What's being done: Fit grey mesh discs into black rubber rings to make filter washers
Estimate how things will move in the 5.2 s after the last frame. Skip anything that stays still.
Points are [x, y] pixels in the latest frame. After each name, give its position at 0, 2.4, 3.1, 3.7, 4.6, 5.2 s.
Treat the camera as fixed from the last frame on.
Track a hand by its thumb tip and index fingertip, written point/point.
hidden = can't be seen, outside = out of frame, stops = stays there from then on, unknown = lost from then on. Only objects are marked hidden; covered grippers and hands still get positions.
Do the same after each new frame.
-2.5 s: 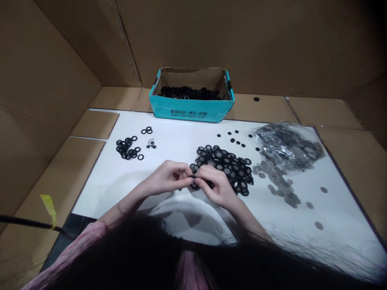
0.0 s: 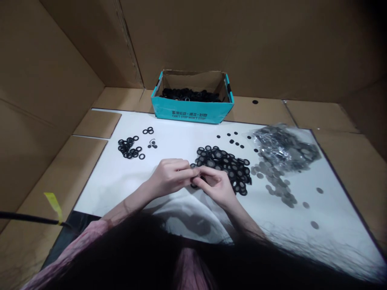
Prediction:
black rubber ring: hidden hidden [133, 142] [154, 147] [198, 170] [200, 174]
grey mesh disc: hidden hidden hidden [283, 178] [203, 172] [201, 174]
left hand: [194, 176]/[197, 177] [133, 149]/[132, 149] [133, 142]/[131, 142] [155, 147]/[153, 149] [199, 175]/[198, 170] [200, 175]/[196, 179]
right hand: [192, 178]/[191, 176] [276, 190]/[281, 188] [284, 183]/[286, 179] [287, 179]/[286, 179] [204, 172]/[209, 170] [201, 174]/[201, 183]

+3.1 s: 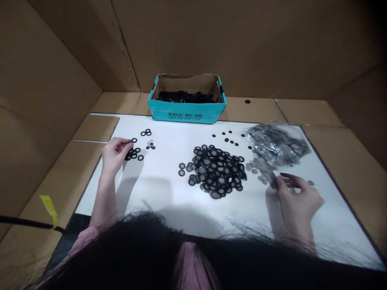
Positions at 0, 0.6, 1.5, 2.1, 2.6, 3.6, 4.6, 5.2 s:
black rubber ring: [132, 144] [153, 148] [195, 168] [197, 172] [197, 176] [197, 169] stops
grey mesh disc: hidden [277, 173] [200, 170] [198, 172] [197, 176] [197, 169] stops
left hand: [132, 144]/[130, 144] [153, 148]/[151, 150] [196, 173]/[195, 168] [197, 173]/[193, 177] [197, 178]/[188, 182] [197, 172]/[192, 176] [199, 172]/[193, 175] [200, 173]/[192, 175]
right hand: [278, 178]/[280, 174] [280, 173]/[280, 174] [201, 170]/[205, 168] [198, 172]/[198, 181] [199, 173]/[200, 183] [199, 169]/[199, 178] [201, 169]/[202, 181] [202, 171]/[201, 180]

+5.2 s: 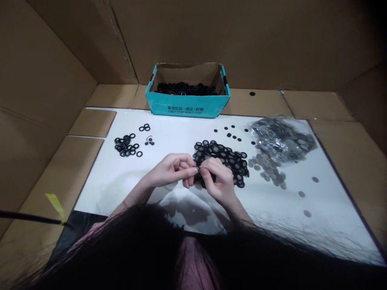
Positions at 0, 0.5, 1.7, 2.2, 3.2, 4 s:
left hand: [201, 171]/[193, 172] [194, 178]/[189, 175] [198, 175]/[191, 174] [198, 174]/[193, 173] [196, 169]/[192, 171] [198, 170]/[193, 171]
right hand: [202, 168]/[202, 178] [194, 172]/[197, 181] [199, 171]/[201, 181] [198, 169]/[199, 179] [198, 168]/[199, 175] [201, 168]/[201, 176]

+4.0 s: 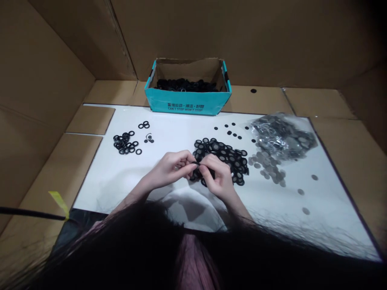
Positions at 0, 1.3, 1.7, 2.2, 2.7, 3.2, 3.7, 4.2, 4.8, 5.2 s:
black rubber ring: [197, 164] [205, 164] [205, 167] [204, 166] [204, 167] [202, 168] [198, 170] [216, 147] hidden hidden
grey mesh disc: [197, 164] [205, 164] [205, 167] [204, 166] [204, 167] [202, 168] [198, 170] [216, 147] hidden hidden
left hand: [198, 168]/[193, 169] [206, 176]/[205, 160] [210, 179]/[206, 165] [211, 178]/[207, 163] [209, 177]/[207, 164] [202, 168]/[205, 165] [201, 169]/[204, 165] [129, 138]/[126, 132] [126, 141]/[124, 138] [121, 138]/[118, 136]
right hand: [201, 166]/[201, 174] [205, 162]/[203, 172] [207, 163]/[197, 172] [205, 161]/[197, 167] [205, 160]/[193, 166] [201, 168]/[197, 163] [198, 168]/[195, 163] [224, 159]/[219, 150] [285, 174]/[279, 169] [254, 159]/[255, 158]

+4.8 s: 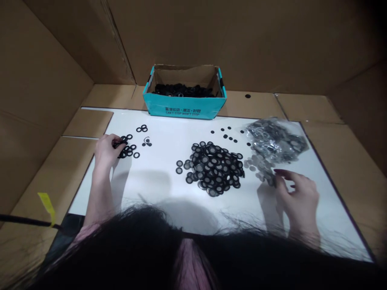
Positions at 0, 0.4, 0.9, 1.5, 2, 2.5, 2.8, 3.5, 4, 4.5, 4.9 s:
black rubber ring: hidden [119, 139] [133, 142] [154, 145] [193, 168] [192, 168] [194, 171] [196, 173] [196, 175] [195, 171] [196, 172]
grey mesh disc: hidden hidden [255, 160] [257, 160] [201, 169] [199, 171] [197, 171] [197, 172] [197, 175] [195, 171] [196, 172]
right hand: [279, 176]/[273, 171] [249, 162]/[250, 161] [259, 161]/[259, 161] [259, 159]/[258, 160] [203, 170]/[206, 175] [202, 172]/[205, 179] [199, 171]/[204, 179] [196, 173]/[201, 183] [199, 174]/[200, 184] [197, 172]/[199, 182] [199, 171]/[199, 181]

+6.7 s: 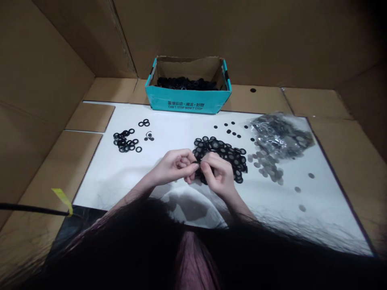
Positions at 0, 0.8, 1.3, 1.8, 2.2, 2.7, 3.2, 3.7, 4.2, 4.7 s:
black rubber ring: [199, 164] [198, 162] [204, 165] [200, 164] [199, 163] [199, 162] [199, 166] [200, 169] [200, 171] [210, 146]
grey mesh disc: [199, 164] [198, 162] [204, 165] [200, 164] [199, 163] [199, 162] [199, 166] [200, 169] [200, 171] [210, 146]
left hand: [200, 167]/[193, 168] [199, 169]/[194, 166] [207, 175]/[204, 162] [208, 174]/[201, 163] [205, 172]/[199, 161] [205, 172]/[205, 160] [204, 172]/[204, 165] [202, 177]/[207, 165] [200, 175]/[205, 168] [129, 135]/[127, 129]
right hand: [202, 162]/[205, 174] [200, 161]/[202, 172] [207, 158]/[201, 170] [200, 164]/[195, 163] [199, 162]/[197, 164] [201, 162]/[194, 159] [202, 164]/[195, 163] [202, 173]/[199, 163] [200, 173]/[196, 164] [219, 160]/[215, 149]

